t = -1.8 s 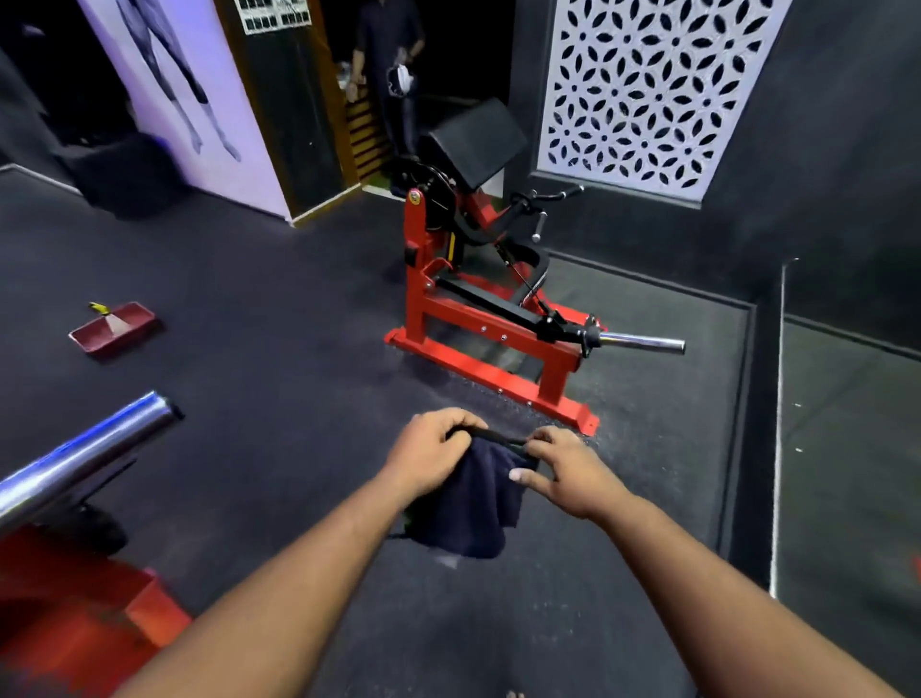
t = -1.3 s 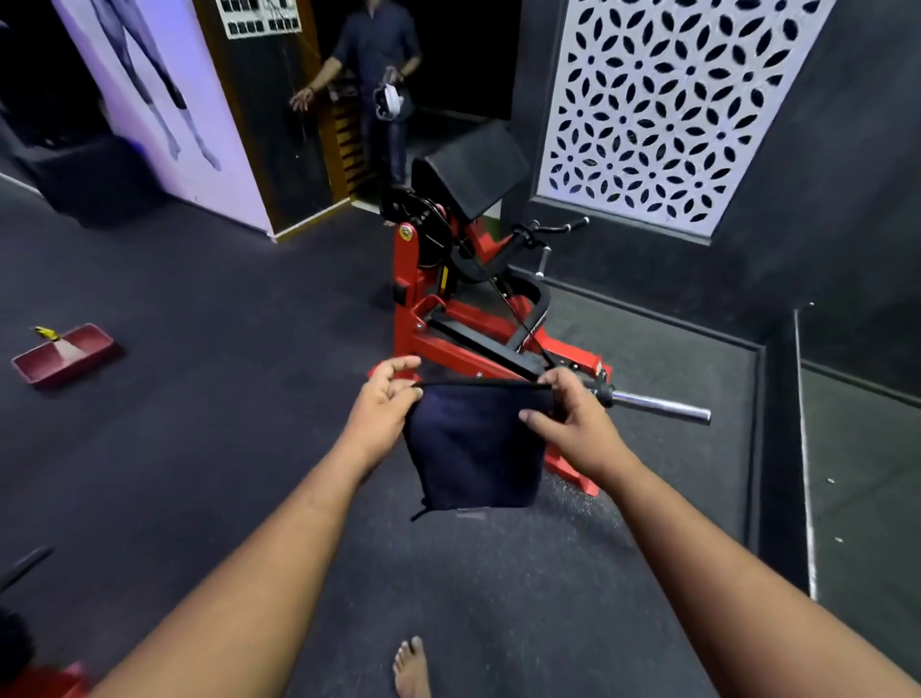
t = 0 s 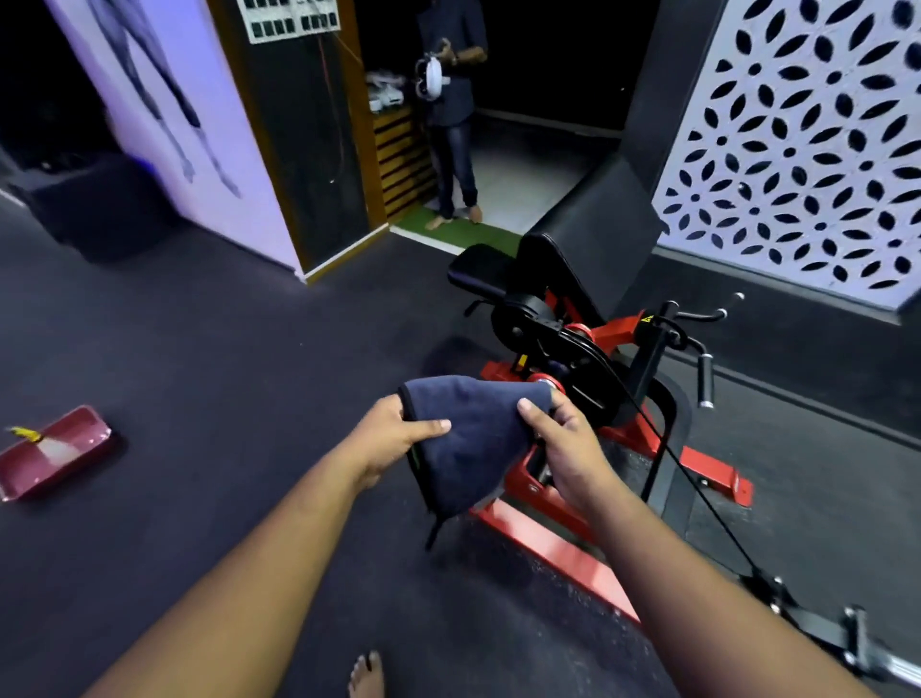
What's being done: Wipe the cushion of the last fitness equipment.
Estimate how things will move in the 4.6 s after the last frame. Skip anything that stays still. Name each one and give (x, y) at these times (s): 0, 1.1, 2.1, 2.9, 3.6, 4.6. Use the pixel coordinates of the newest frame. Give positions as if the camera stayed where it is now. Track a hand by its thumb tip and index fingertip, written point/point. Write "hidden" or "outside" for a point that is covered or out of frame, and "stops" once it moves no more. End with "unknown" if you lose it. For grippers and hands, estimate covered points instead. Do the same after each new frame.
dark grey and green cloth: (471, 439) (528, 229) (595, 208) (631, 204) (642, 226) (628, 180)
left hand: (448, 424)/(443, 405) (511, 206)/(514, 205) (600, 174)/(596, 171) (615, 157)/(613, 157) (623, 156)/(616, 157) (621, 148)/(613, 154)
right hand: (521, 411)/(516, 403) (566, 223)/(571, 234) (581, 193)/(610, 197) (624, 185)/(646, 192) (646, 211)/(659, 214) (620, 172)/(634, 167)

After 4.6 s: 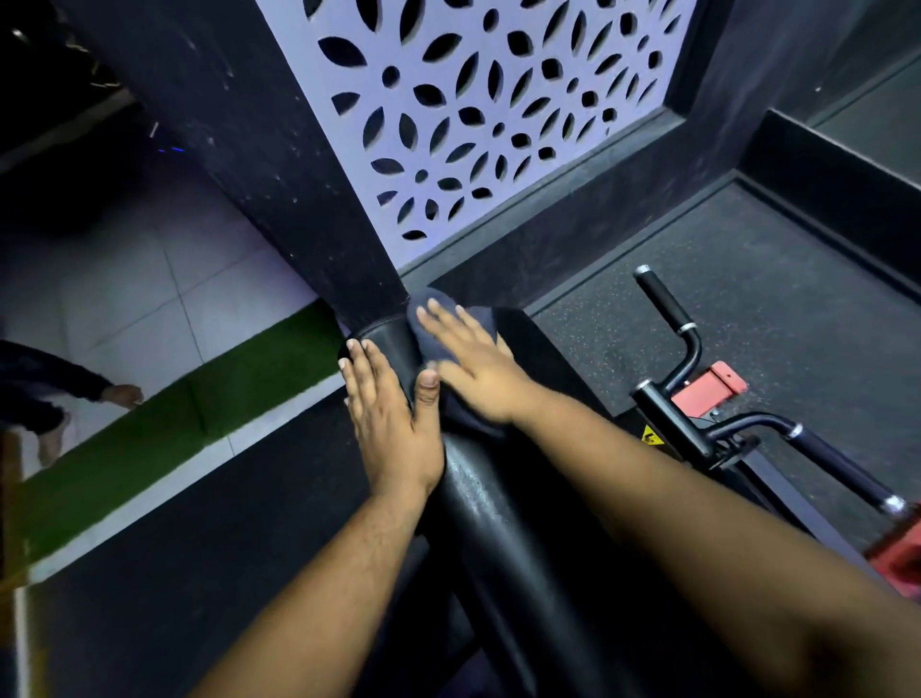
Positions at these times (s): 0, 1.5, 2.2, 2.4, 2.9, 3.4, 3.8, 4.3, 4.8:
dark grey and green cloth: (455, 353) (483, 423) (552, 479) (537, 447) (576, 439) (562, 393) (559, 397) (612, 519) (620, 601)
left hand: (422, 371)/(363, 340) (421, 370)/(362, 342) (552, 506)/(461, 429) (556, 508)/(467, 432) (554, 497)/(473, 430) (556, 496)/(478, 429) (555, 491)/(477, 429) (552, 504)/(466, 427) (550, 543)/(460, 454)
right hand: (425, 361)/(420, 310) (465, 433)/(453, 362) (530, 472)/(521, 415) (511, 443)/(504, 391) (543, 412)/(556, 371) (541, 391)/(545, 355) (543, 393)/(542, 354) (614, 535)/(579, 485) (636, 632)/(589, 555)

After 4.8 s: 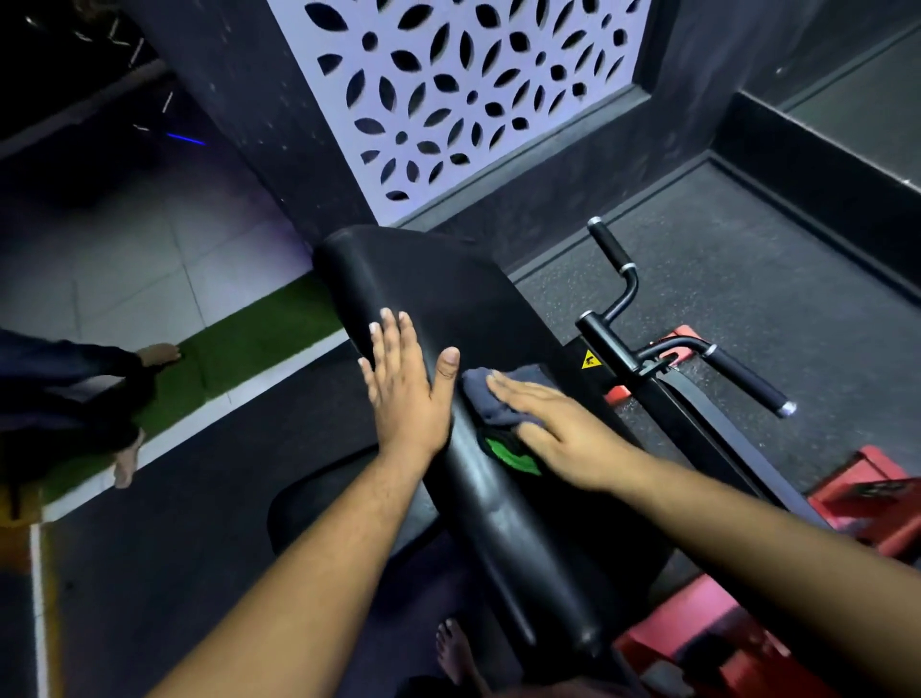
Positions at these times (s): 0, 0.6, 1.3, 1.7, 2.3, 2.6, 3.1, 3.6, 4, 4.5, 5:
dark grey and green cloth: (511, 413) (510, 436) (610, 489) (600, 479) (578, 403) (611, 455) (549, 413) (560, 367) (617, 441) (636, 493) (549, 621)
left hand: (449, 348)/(398, 313) (458, 369)/(406, 328) (532, 477)/(490, 384) (540, 480)/(507, 390) (545, 480)/(513, 393) (546, 480)/(513, 392) (547, 483)/(513, 391) (552, 441)/(521, 362) (553, 441)/(522, 361) (548, 442)/(522, 364) (444, 472)/(440, 388)
right hand: (516, 425)/(495, 389) (507, 425)/(488, 378) (604, 478)/(597, 445) (589, 468)/(591, 437) (572, 388)/(565, 371) (604, 457)/(597, 418) (545, 409)/(541, 376) (558, 366)/(561, 335) (609, 444)/(609, 415) (636, 493)/(617, 461) (500, 676)/(515, 560)

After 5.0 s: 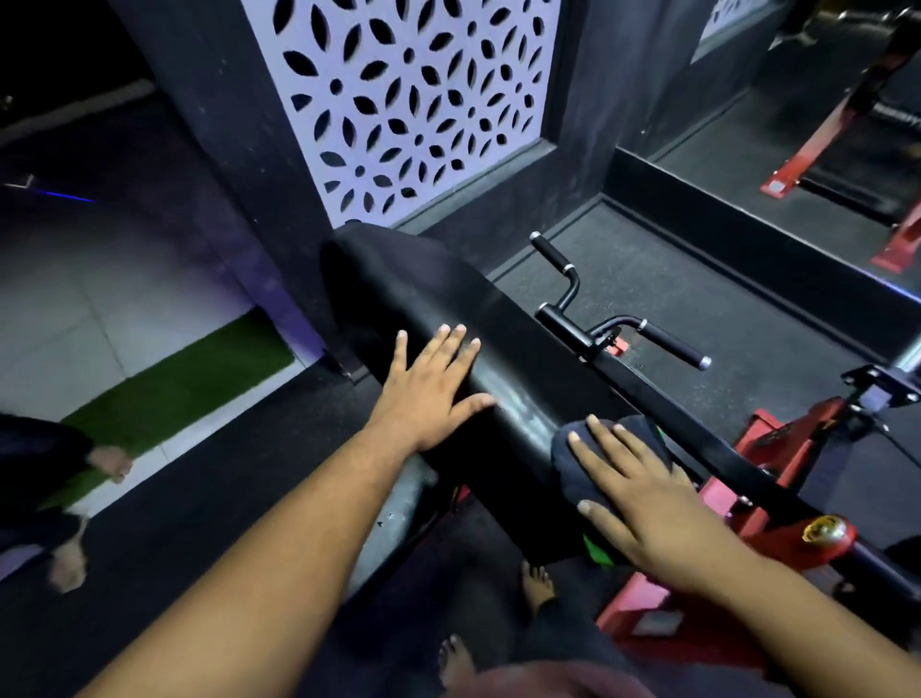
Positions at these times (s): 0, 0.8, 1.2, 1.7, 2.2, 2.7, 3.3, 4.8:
dark grey and green cloth: (604, 468) (423, 278) (431, 296) (431, 306) (365, 299) (339, 301) (349, 318) (488, 510)
left hand: (490, 391)/(470, 333) (365, 307)/(364, 253) (358, 295)/(376, 249) (359, 274)/(394, 260) (353, 262)/(401, 256) (337, 265)/(396, 272) (337, 277)/(397, 275) (447, 428)/(522, 439)
right hand: (578, 513)/(565, 439) (375, 296)/(382, 253) (380, 313)/(406, 272) (393, 306)/(423, 275) (351, 285)/(379, 312) (336, 278)/(348, 298) (349, 304)/(367, 334) (495, 512)/(505, 543)

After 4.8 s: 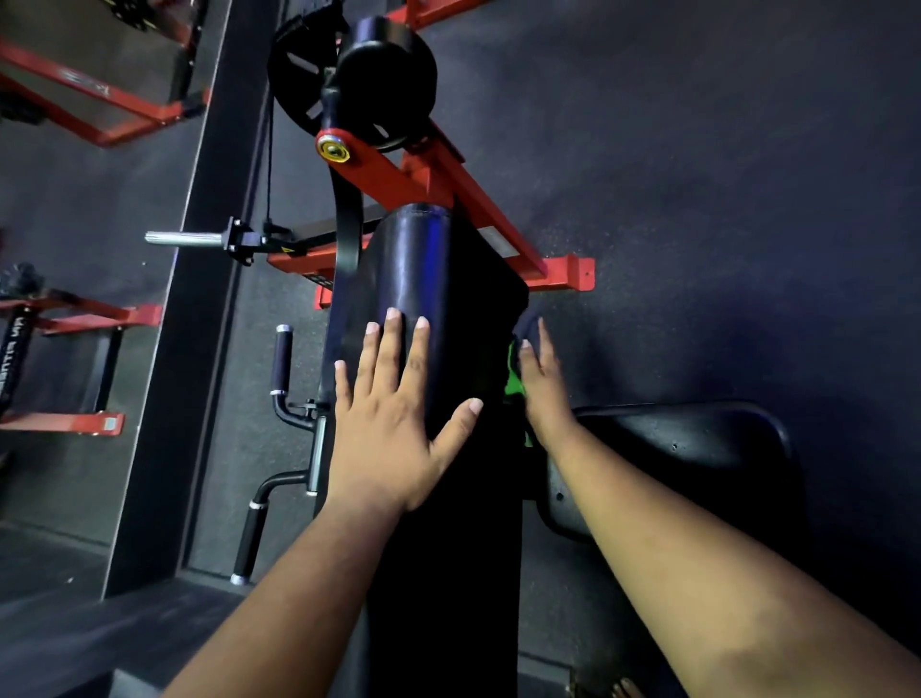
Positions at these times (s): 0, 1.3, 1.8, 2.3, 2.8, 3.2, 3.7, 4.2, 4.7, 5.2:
dark grey and green cloth: (524, 350) (485, 463) (474, 566) (419, 276) (388, 607) outside outside (778, 610) (724, 508) (714, 502)
left hand: (472, 399)/(418, 319) (459, 512)/(405, 425) (454, 518)/(398, 426) (395, 634)/(324, 530) outside outside outside (726, 587)/(697, 577) (642, 513)/(593, 481) (628, 507)/(580, 478)
right hand: (519, 338)/(535, 318) (468, 477)/(482, 423) (467, 573)/(481, 513) (368, 288)/(371, 240) (348, 654)/(325, 588) outside outside (775, 531)/(798, 512) (680, 507)/(690, 453) (675, 551)/(674, 467)

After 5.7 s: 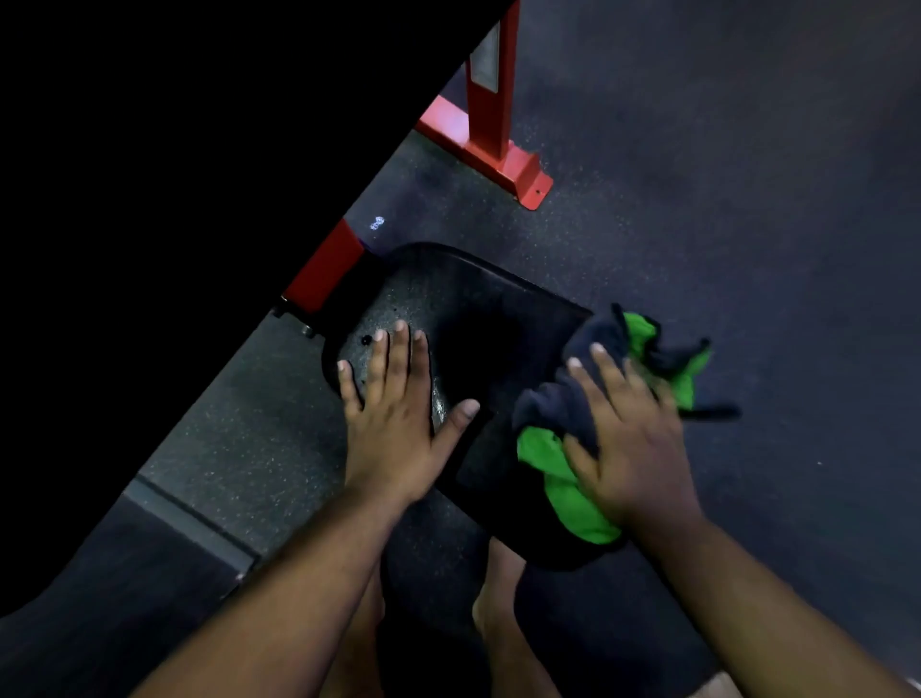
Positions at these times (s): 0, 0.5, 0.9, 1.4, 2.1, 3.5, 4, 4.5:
dark grey and green cloth: (597, 417) (506, 324) (502, 328) (424, 315) (486, 356) (546, 382) (490, 337) (435, 312)
left hand: (468, 398)/(413, 332) (451, 397)/(420, 354) (444, 397)/(395, 338) (358, 481)/(313, 397) (421, 439)/(376, 368) (425, 444)/(394, 375) (411, 465)/(346, 378) (415, 467)/(318, 365)
right hand: (559, 436)/(573, 368) (480, 337)/(466, 259) (470, 337)/(459, 265) (378, 357)/(380, 277) (433, 368)/(451, 298) (499, 375)/(512, 307) (445, 334)/(461, 267) (382, 315)/(404, 250)

